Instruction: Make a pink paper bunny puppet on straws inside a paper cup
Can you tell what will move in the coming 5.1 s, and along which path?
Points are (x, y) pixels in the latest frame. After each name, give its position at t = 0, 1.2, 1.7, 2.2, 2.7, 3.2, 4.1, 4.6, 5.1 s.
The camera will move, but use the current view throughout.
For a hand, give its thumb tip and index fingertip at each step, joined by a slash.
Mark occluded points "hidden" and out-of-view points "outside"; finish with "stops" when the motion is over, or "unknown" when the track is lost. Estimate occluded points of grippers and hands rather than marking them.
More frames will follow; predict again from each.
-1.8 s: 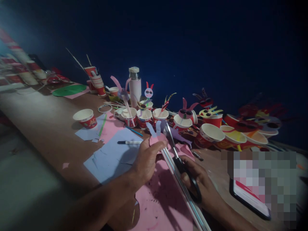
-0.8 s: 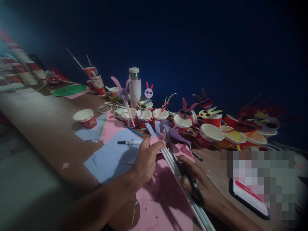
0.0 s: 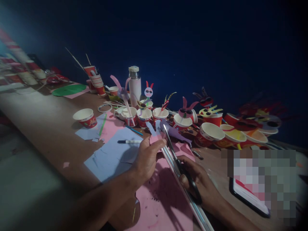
pink paper bunny puppet on straws: (173, 165) (174, 164) (175, 165) (177, 162) (178, 163) (179, 162) (179, 161) (181, 162) (179, 163)
black-handled scissors: (180, 165) (186, 156) (182, 158) (186, 157) (188, 159) (187, 158) stops
left hand: (166, 141)/(165, 135) (166, 139)/(164, 137) (169, 139)/(168, 140) (156, 130)/(168, 133) (166, 141)/(174, 138) (169, 150)/(174, 140) (172, 146)/(169, 142) (167, 142)/(167, 141) (171, 142)/(171, 144)
right hand: (176, 176)/(173, 167) (185, 165)/(180, 154) (177, 171)/(176, 157) (181, 170)/(180, 162) (184, 174)/(183, 167) (183, 174)/(181, 168) (184, 175)/(181, 167) (178, 166)/(180, 162) (177, 168)/(181, 166)

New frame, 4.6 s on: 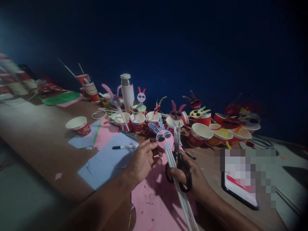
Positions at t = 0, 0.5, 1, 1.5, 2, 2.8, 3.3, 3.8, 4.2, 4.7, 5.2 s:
pink paper bunny puppet on straws: (172, 163) (170, 165) (170, 164) (169, 165) (167, 164) (166, 165) (167, 166) (167, 166) (167, 166) (163, 159) (165, 161)
black-handled scissors: (178, 158) (176, 159) (177, 160) (175, 158) (176, 156) (173, 160) (173, 161) (173, 161) (173, 161) (184, 152) (183, 158)
left hand: (158, 145)/(159, 144) (162, 144)/(162, 147) (165, 148)/(162, 148) (163, 148)/(160, 151) (164, 147)/(162, 148) (157, 143)/(156, 142) (159, 143)/(159, 145) (162, 144)/(163, 145) (169, 151)/(168, 151) (165, 145)/(165, 144) (165, 151)/(165, 148)
right hand: (170, 167)/(172, 163) (168, 170)/(173, 167) (169, 170)/(172, 164) (169, 167)/(171, 164) (171, 162)/(171, 162) (167, 170)/(168, 167) (168, 167)/(169, 168) (168, 167)/(169, 167) (168, 168)/(170, 167) (180, 160)/(175, 150) (178, 165)/(176, 146)

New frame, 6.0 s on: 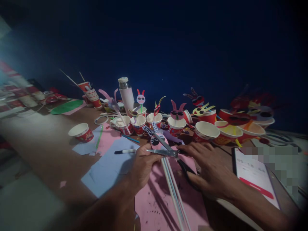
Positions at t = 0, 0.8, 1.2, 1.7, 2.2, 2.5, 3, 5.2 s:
black-handled scissors: (179, 158) (179, 158) (179, 158) (180, 158) (181, 159) (181, 159) (185, 152) (193, 158)
left hand: (168, 155)/(165, 152) (167, 155)/(164, 152) (166, 157)/(159, 157) (166, 154)/(163, 156) (166, 153)/(162, 155) (166, 153)/(163, 154) (165, 149)/(164, 149) (160, 147)/(161, 145)
right hand: (187, 169)/(178, 150) (188, 168)/(178, 150) (186, 167)/(178, 150) (187, 167)/(178, 151) (187, 166)/(180, 154) (188, 166)/(179, 154) (191, 163)/(183, 150) (204, 165)/(189, 154)

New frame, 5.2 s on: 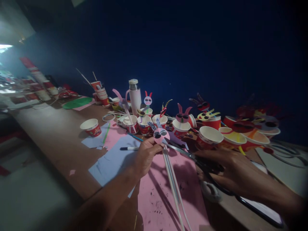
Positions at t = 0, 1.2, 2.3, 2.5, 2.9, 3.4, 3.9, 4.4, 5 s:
pink paper bunny puppet on straws: (167, 160) (167, 161) (167, 161) (167, 161) (167, 161) (167, 161) (166, 160) (147, 150) (151, 156)
black-handled scissors: (196, 158) (197, 157) (197, 158) (197, 158) (196, 160) (196, 158) (197, 157) (189, 167) (173, 189)
left hand: (166, 145)/(167, 143) (166, 143)/(168, 141) (166, 143)/(168, 140) (165, 144)/(168, 140) (166, 144)/(168, 142) (165, 145)/(166, 142) (164, 144)/(164, 141) (146, 131)/(150, 131) (155, 137)/(158, 132)
right hand: (206, 165)/(192, 154) (207, 163)/(196, 153) (208, 163)/(197, 153) (206, 164)/(196, 153) (204, 165)/(193, 154) (205, 164)/(192, 153) (206, 162)/(194, 154) (206, 177)/(191, 161) (186, 201)/(182, 197)

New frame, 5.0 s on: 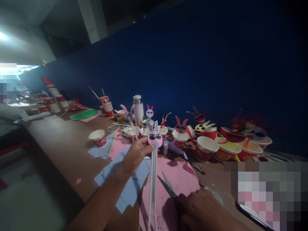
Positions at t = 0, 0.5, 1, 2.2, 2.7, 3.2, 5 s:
pink paper bunny puppet on straws: (154, 162) (178, 168) (177, 162) (152, 161) (125, 173) (124, 174) (98, 204)
black-handled scissors: (176, 198) (181, 210) stops
empty red paper cup: (98, 138) (98, 138) (98, 138) (98, 138) (98, 138) (98, 138) (132, 169)
left hand: (157, 145)/(160, 141) (181, 150)/(184, 144) (184, 166)/(183, 164) (158, 163)/(158, 162) (128, 175)/(129, 178) (126, 179)/(125, 182) (129, 180)/(128, 152)
right hand: (188, 210)/(184, 206) (172, 187)/(178, 202) (173, 187)/(176, 195) (214, 147)/(209, 145) (218, 154)/(214, 157) (213, 152)/(211, 153) unknown

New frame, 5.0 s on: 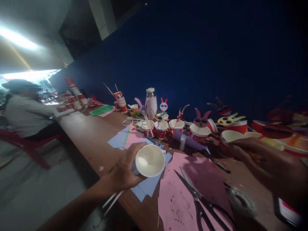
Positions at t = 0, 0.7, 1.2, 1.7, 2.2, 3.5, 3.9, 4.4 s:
pink paper bunny puppet on straws: (120, 191) (139, 171) (138, 169) (144, 164) (190, 170) (206, 184) (185, 165) (182, 164)
empty red paper cup: (149, 161) (190, 199) (185, 199) (190, 199) stops
left hand: (147, 171)/(145, 144) (144, 164)/(147, 164) (143, 166)/(139, 166) (152, 159)/(149, 152) (199, 168)/(194, 162) (221, 192)/(220, 191) (192, 164)/(191, 162) (190, 164)/(190, 163)

